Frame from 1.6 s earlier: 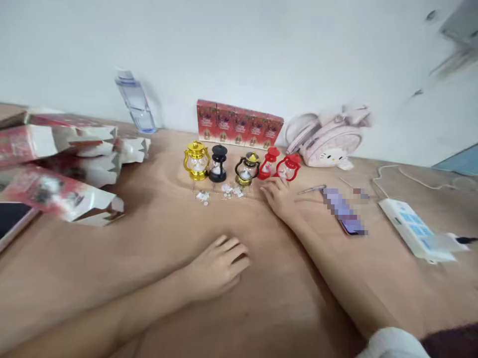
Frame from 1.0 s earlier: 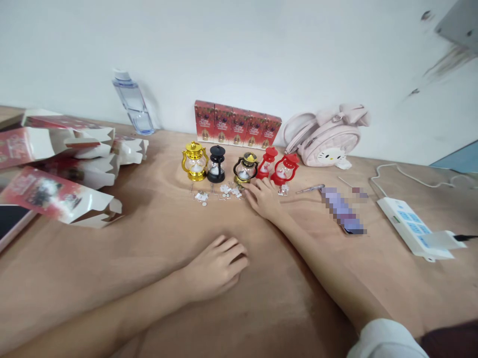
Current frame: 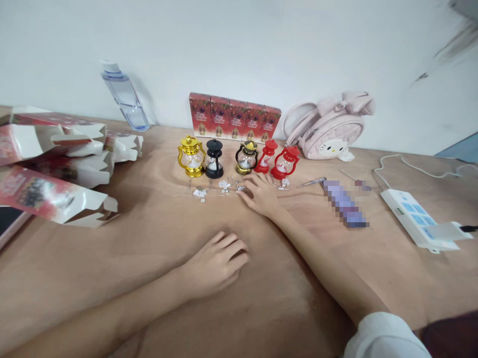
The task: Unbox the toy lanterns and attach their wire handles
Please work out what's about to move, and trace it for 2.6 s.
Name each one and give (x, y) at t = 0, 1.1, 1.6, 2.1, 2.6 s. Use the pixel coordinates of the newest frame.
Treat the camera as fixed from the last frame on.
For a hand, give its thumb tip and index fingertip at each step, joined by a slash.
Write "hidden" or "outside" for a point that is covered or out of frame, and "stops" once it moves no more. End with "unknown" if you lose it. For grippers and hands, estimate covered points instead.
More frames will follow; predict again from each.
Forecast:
left hand: (240, 263)/(246, 262) (241, 264)/(246, 263) (240, 264)/(246, 263) (219, 200)/(216, 190) (230, 190)/(223, 177)
right hand: (239, 191)/(239, 186) (239, 191)/(240, 190) (242, 193)/(242, 193) (244, 181)/(243, 183) (240, 195)/(241, 192)

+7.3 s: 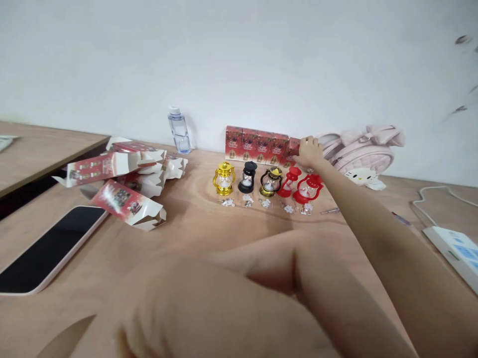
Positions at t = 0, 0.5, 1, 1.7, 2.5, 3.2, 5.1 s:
red lantern box: (296, 150) (306, 137) (274, 197) (238, 229) (233, 227) (241, 227) (225, 249)
right hand: (292, 158)/(301, 143) (298, 141)/(320, 119) (305, 205)/(302, 189) (265, 236)/(262, 216) (277, 221)/(273, 214) (263, 230)/(265, 233) (246, 278)/(248, 245)

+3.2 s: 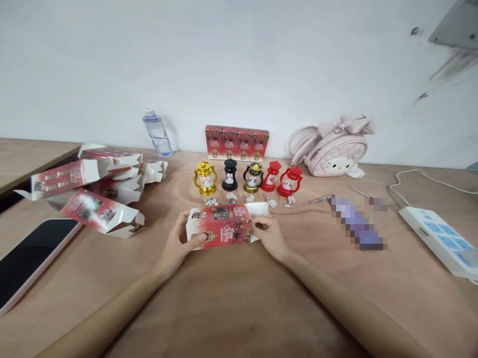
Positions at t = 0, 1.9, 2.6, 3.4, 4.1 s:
red lantern box: (220, 226) (201, 248) (216, 252) (213, 255) (214, 257)
left hand: (206, 233)/(200, 214) (178, 228)/(175, 219) (178, 233)/(186, 224) (175, 237)/(191, 226) unknown
right hand: (243, 226)/(246, 229) (222, 274)/(227, 243) (241, 243)/(227, 257) (236, 245)/(225, 252) (238, 245)/(227, 248)

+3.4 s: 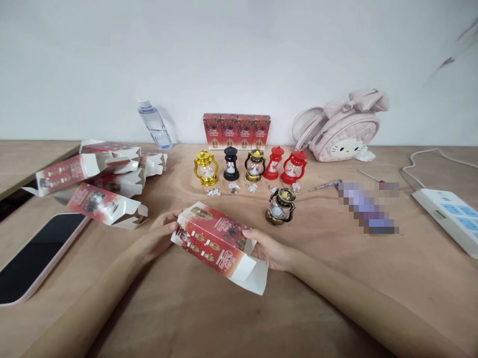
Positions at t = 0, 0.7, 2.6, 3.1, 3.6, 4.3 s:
red lantern box: (217, 243) (218, 244) (206, 241) (207, 246) (211, 237) (214, 237)
right hand: (239, 232)/(228, 239) (242, 233)/(231, 235) (241, 242)/(234, 235) (237, 238)/(230, 235) (236, 237)/(232, 232) (234, 255)/(231, 231)

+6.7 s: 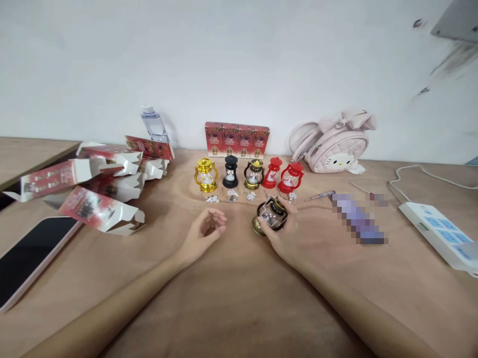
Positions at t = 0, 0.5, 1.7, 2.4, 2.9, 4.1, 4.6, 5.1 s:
bronze toy lantern: (270, 216) (247, 227) (237, 221) (236, 220) (218, 222) (217, 222) stops
thin wire handle: hidden hidden hidden hidden (247, 222) (317, 204) (312, 192) (306, 201)
left hand: (226, 227)/(222, 219) (239, 253)/(236, 231) (231, 242)/(224, 222) (228, 237)/(222, 219) (204, 211)/(207, 213) (203, 208)/(206, 213) (202, 207)/(205, 212) (220, 233)/(203, 212)
right hand: (263, 218)/(278, 198) (264, 230)/(263, 207) (256, 217)/(262, 212) (253, 218)/(254, 222) (258, 213)/(254, 229) (319, 202)/(312, 202) (322, 184)/(316, 185) (309, 200)/(305, 201)

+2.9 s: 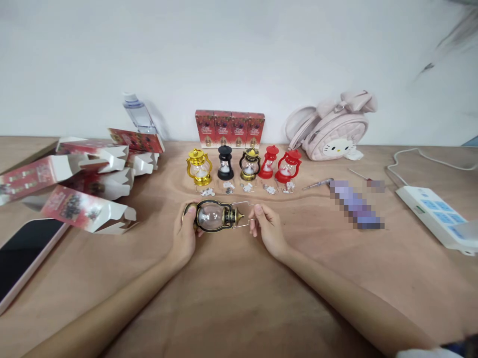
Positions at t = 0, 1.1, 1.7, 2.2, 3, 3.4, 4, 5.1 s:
bronze toy lantern: (214, 216) (213, 216) (213, 217) (210, 219) (213, 229) (210, 228) (216, 231) (217, 230)
thin wire handle: (243, 215) (315, 193) (310, 181) (304, 190) (300, 182) stops
left hand: (198, 206)/(202, 208) (197, 203)/(200, 207) (195, 201)/(200, 206) (216, 227)/(196, 207) (223, 235)/(230, 228) (221, 235)/(231, 228) (225, 231)/(225, 220) (222, 229)/(224, 220)
right hand: (255, 205)/(251, 221) (317, 191)/(310, 190) (319, 172)/(314, 173) (307, 188)/(303, 190) (226, 247)/(230, 244) (226, 243)/(229, 244) (233, 238)/(231, 239) (238, 228)/(231, 229)

